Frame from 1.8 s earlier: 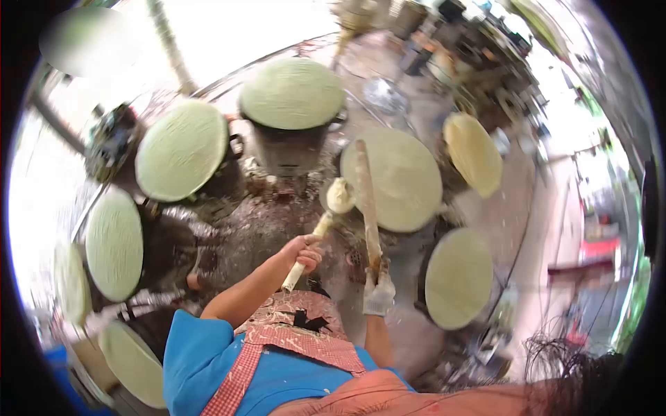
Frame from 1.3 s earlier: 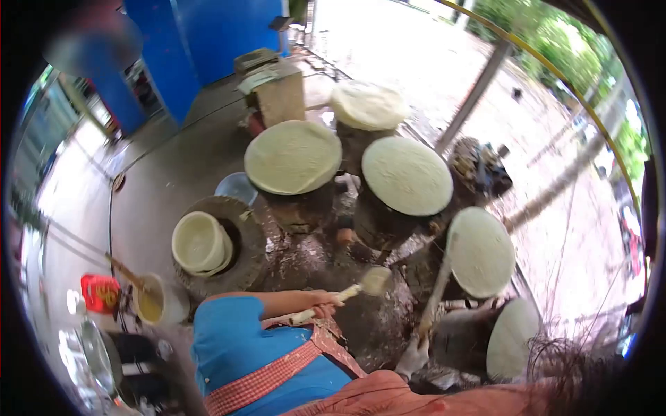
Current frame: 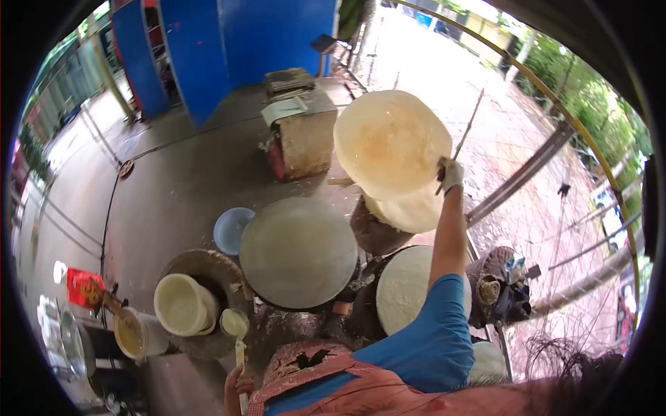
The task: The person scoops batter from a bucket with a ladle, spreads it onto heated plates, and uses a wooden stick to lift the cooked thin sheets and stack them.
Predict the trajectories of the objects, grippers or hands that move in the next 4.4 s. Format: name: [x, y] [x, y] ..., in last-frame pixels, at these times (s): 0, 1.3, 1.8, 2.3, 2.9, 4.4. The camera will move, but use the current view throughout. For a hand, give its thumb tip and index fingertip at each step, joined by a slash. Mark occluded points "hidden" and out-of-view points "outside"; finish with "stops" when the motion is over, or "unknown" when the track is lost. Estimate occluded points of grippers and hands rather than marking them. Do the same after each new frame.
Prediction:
metal ladle with pale handle: [239, 352] [164, 329] [111, 320] [81, 286] [203, 322] [216, 286]
long flat wooden stick: [462, 138] [178, 319] [172, 337] [128, 271] [257, 348] [313, 251]
thin round pancake sheet: [392, 144] [406, 188] stops
left hand: [235, 365]/[237, 376] [169, 333]/[169, 336] [111, 315]/[113, 322] [85, 301]/[87, 311] [201, 319]/[203, 325] [213, 309]/[211, 287]
right hand: [440, 158]/[439, 163] [196, 318]/[204, 310] [181, 354]/[189, 347] [173, 321]/[176, 313] [289, 381]/[293, 375] [317, 282]/[317, 279]

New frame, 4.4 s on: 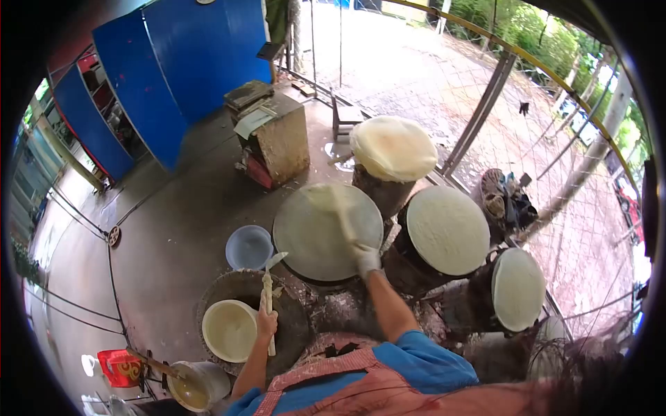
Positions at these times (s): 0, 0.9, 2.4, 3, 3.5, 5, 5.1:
metal ladle with pale handle: [268, 289] [266, 310] [270, 362] [256, 372] [259, 379] [266, 352] [267, 351]
long flat wooden stick: [344, 220] [352, 217] [338, 248] [328, 294] [369, 272] [338, 249] [342, 249]
left hand: [274, 312]/[264, 292] [283, 332]/[262, 320] [290, 375]/[279, 369] [262, 385]/[264, 388] [267, 400]/[267, 394] [269, 364]/[266, 373] [267, 361]/[265, 371]
right hand: [359, 245]/[357, 244] [378, 227]/[373, 227] [328, 215]/[323, 215] [349, 324]/[354, 320] [377, 298]/[380, 297] [353, 289]/[352, 286] [366, 287]/[366, 281]

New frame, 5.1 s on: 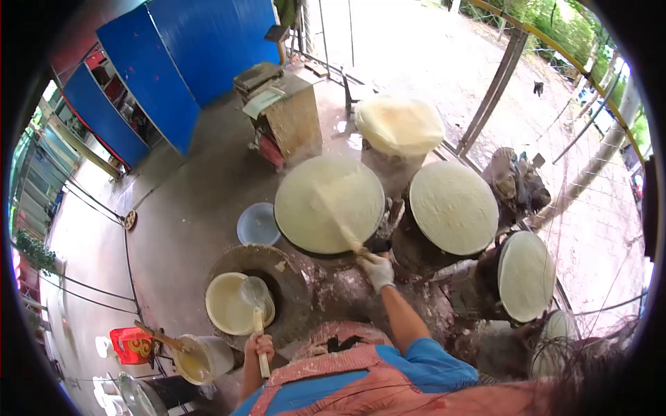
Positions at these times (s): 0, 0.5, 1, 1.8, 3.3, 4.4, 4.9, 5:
metal ladle with pale handle: [258, 320] [264, 283] [316, 240] [377, 319] [338, 293] [325, 311] [233, 331] [230, 333]
long flat wooden stick: [339, 222] [370, 203] [358, 259] [446, 277] [453, 55] [377, 124] [246, 299] [235, 310]
thin round pancake sheet: [526, 276] [526, 276] [526, 276] [526, 276] [461, 128] [400, 122] stops
left hand: [257, 331]/[255, 340] [263, 292]/[264, 300] [326, 243]/[322, 245] [366, 324]/[362, 335] [336, 303]/[330, 314] [327, 326]/[328, 312] [240, 334]/[240, 337] [235, 332]/[234, 337]
right hand: [362, 261]/[363, 255] [389, 232]/[394, 232] [370, 279]/[375, 276] [458, 323]/[466, 320] [475, 80]/[479, 83] [401, 163]/[403, 151] [268, 287]/[273, 276] [253, 299]/[259, 286]

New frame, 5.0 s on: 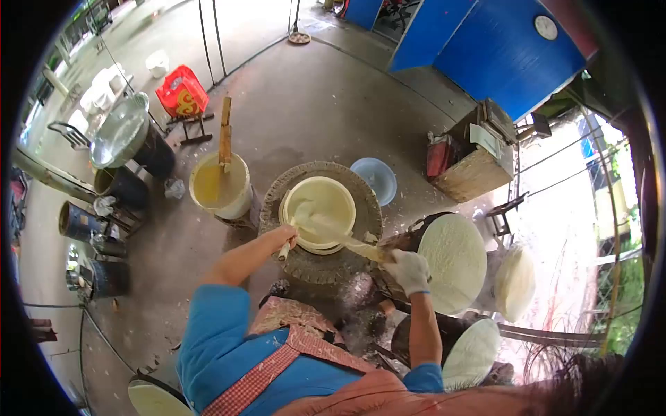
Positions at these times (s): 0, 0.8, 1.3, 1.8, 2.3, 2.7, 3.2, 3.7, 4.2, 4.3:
metal ladle with pale handle: [292, 226] [360, 62] [406, 238] [425, 415] outside outside [437, 391] [432, 394] [412, 398] [409, 397]
long flat wooden stick: [352, 243] [453, 158] [417, 290] outside outside outside outside outside outside outside
left hand: [296, 230]/[291, 233] [354, 113]/[347, 88] [377, 263]/[352, 264] [424, 414]/[421, 415] outside outside [427, 388]/[440, 389] [418, 394]/[432, 390] [396, 405]/[404, 395] [395, 404]/[402, 393]
right hand: [383, 263]/[393, 260] [442, 255]/[451, 242] [392, 345]/[390, 337] outside outside outside outside outside outside outside

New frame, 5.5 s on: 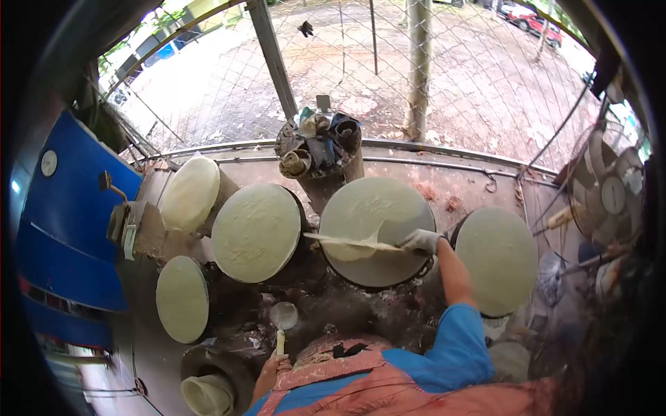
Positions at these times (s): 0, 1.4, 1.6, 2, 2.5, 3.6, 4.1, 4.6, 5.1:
metal ladle with pale handle: [281, 336] [272, 351] [283, 347] [299, 343] [274, 329] [342, 270] [318, 331] outside [389, 415]
long flat wooden stick: [359, 243] [362, 310] [413, 267] [424, 221] [399, 268] [378, 297] [374, 331] outside outside
left hand: [286, 357]/[287, 349] [268, 368]/[263, 370] [275, 373]/[267, 377] [295, 361]/[288, 368] [267, 340]/[266, 343] [348, 281]/[343, 283] [313, 334]/[299, 344] [357, 415]/outside [378, 412]/outside
right hand: [407, 250]/[398, 245] [367, 330]/[372, 329] [411, 295]/[412, 296] [431, 247]/[434, 250] [397, 294]/[395, 291] [382, 321]/[388, 317] [362, 379]/[373, 377] outside outside

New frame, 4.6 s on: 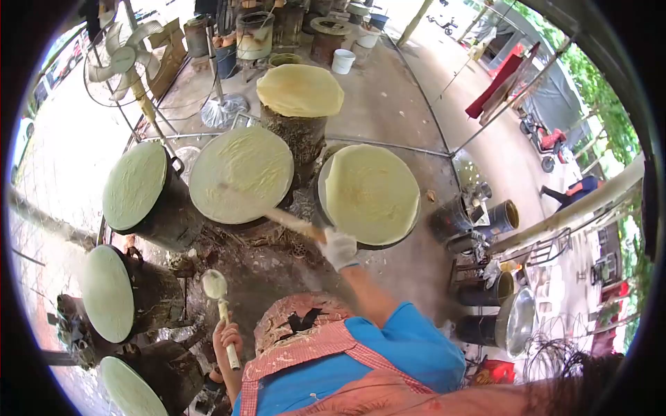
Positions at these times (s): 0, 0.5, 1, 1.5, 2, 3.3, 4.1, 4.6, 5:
metal ladle with pale handle: [223, 312] [205, 289] [201, 275] [193, 274] [193, 287] outside hidden outside [320, 392]
long flat wooden stick: [279, 216] [315, 151] [359, 59] [367, 39] [335, 106] outside hidden outside [349, 336]
thin round pancake sheet: [371, 194] [370, 191] [390, 112] [299, 56] [299, 90] stops
left hand: [219, 320]/[221, 328] [204, 300]/[206, 302] [205, 286]/[202, 295] [202, 271]/[202, 271] [197, 296]/[201, 296] outside unknown
right hand: [318, 243]/[326, 236] [364, 194]/[372, 191] [389, 67]/[394, 64] [355, 48]/[352, 56] [329, 111]/[338, 109] outside outside outside [391, 316]/[386, 309]

